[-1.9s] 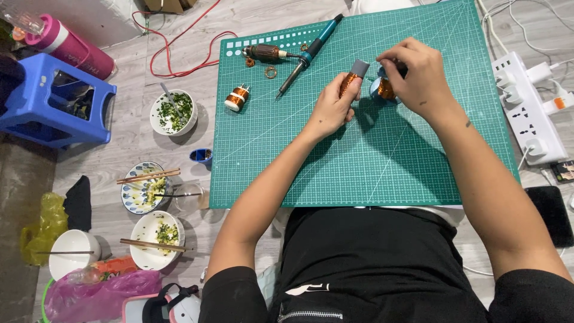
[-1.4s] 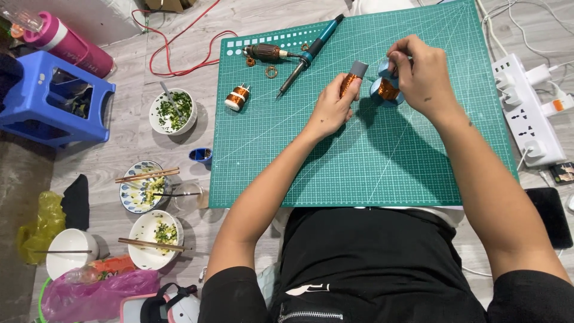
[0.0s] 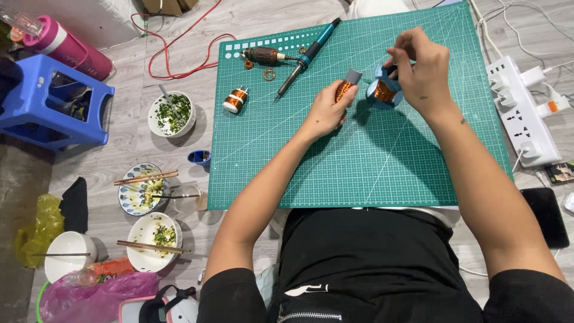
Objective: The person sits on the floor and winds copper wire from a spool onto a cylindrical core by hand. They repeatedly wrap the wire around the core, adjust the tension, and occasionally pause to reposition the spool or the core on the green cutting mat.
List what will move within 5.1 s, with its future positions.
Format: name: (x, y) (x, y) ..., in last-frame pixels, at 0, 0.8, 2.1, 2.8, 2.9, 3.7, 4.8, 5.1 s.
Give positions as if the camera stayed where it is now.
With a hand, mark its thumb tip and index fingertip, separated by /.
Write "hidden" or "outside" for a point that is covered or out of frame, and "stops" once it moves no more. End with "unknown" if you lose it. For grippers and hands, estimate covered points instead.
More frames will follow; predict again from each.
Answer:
grey cylindrical core wound with copper wire: (346, 86) (343, 86) (302, 68) (346, 56) (347, 57) (351, 59) (338, 57) (334, 59)
blue spool of copper wire: (385, 90) (385, 88) (350, 108) stops
left hand: (356, 88)/(350, 100) (354, 90)/(350, 94) (312, 63)/(320, 70) (352, 59)/(339, 65) (352, 60)/(338, 65) (355, 64)/(339, 63) (349, 56)/(342, 56) (345, 57)/(339, 61)
right hand: (390, 47)/(395, 49) (399, 29)/(407, 28) (369, 87)/(372, 84) (380, 118)/(378, 117) (382, 113)/(382, 114) (366, 111)/(367, 125) (358, 76)/(355, 73) (361, 93)/(357, 90)

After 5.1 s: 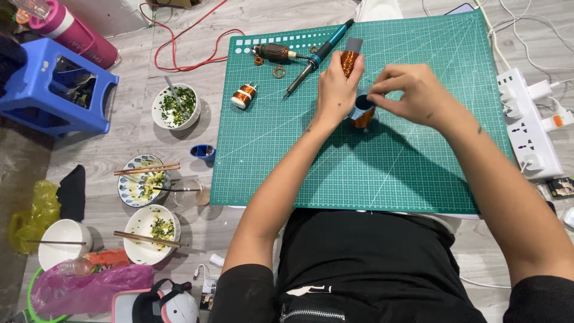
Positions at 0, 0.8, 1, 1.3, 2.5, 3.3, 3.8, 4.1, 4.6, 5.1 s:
grey cylindrical core wound with copper wire: (349, 60) (349, 61) (348, 61) (350, 62) (331, 63) (282, 78) (204, 82) (163, 76) (335, 82) (349, 102)
blue spool of copper wire: (363, 111) (363, 111) (363, 111) (363, 111) (362, 114) (410, 81) (427, 77) (435, 80) (443, 77) (443, 77)
left hand: (361, 59)/(354, 63) (361, 58)/(353, 64) (361, 59)/(353, 65) (361, 59)/(354, 63) (342, 60)/(336, 70) (292, 73)/(290, 84) (213, 75)/(216, 83) (174, 70)/(180, 80) (346, 87)/(345, 84) (341, 107)/(352, 93)
right hand: (374, 96)/(371, 93) (383, 114)/(384, 110) (382, 114)/(383, 113) (379, 112)/(381, 111) (371, 108)/(382, 112) (417, 55)/(434, 68) (443, 54)/(457, 68) (450, 56)/(460, 72) (350, 100)/(345, 81) (363, 101)/(362, 100)

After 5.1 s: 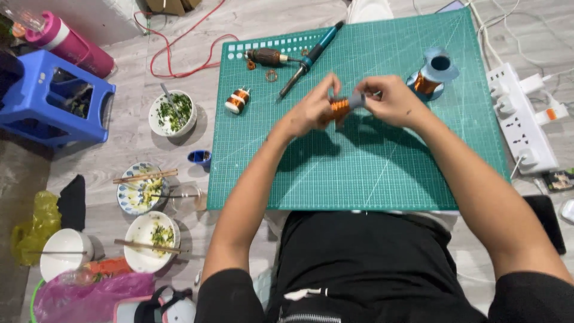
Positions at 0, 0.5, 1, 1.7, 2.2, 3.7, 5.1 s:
grey cylindrical core wound with copper wire: (341, 107) (339, 97) (344, 129) (344, 116) (338, 98) (321, 86) (342, 100)
blue spool of copper wire: (430, 77) (430, 77) (430, 77) (430, 77) (430, 77) (407, 106) (424, 89)
left hand: (334, 112)/(344, 98) (336, 99)/(331, 93) (340, 128)/(343, 117) (337, 116)/(339, 101) (336, 103)/(328, 96) (336, 87)/(333, 88) (355, 105)/(353, 96)
right hand: (355, 105)/(355, 104) (357, 115)/(358, 114) (360, 110)/(359, 110) (357, 112)/(354, 112) (355, 113)/(357, 111) (415, 72)/(415, 93) (362, 117)/(362, 88)

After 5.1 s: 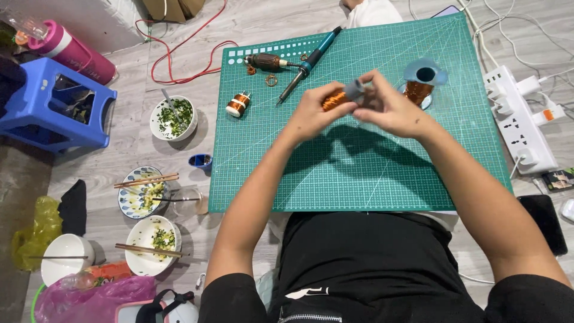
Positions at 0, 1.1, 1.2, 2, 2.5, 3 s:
grey cylindrical core wound with copper wire: (338, 98) (340, 94) (343, 100) (344, 130) (337, 102) (347, 125)
left hand: (351, 102)/(349, 94) (336, 101)/(331, 87) (338, 106)/(335, 91) (338, 126)/(343, 115) (332, 93)/(331, 86) (344, 119)/(345, 111)
right hand: (358, 114)/(358, 86) (360, 119)/(356, 116) (359, 117)/(356, 115) (356, 113)/(350, 109) (356, 114)/(357, 114) (358, 108)/(362, 108)

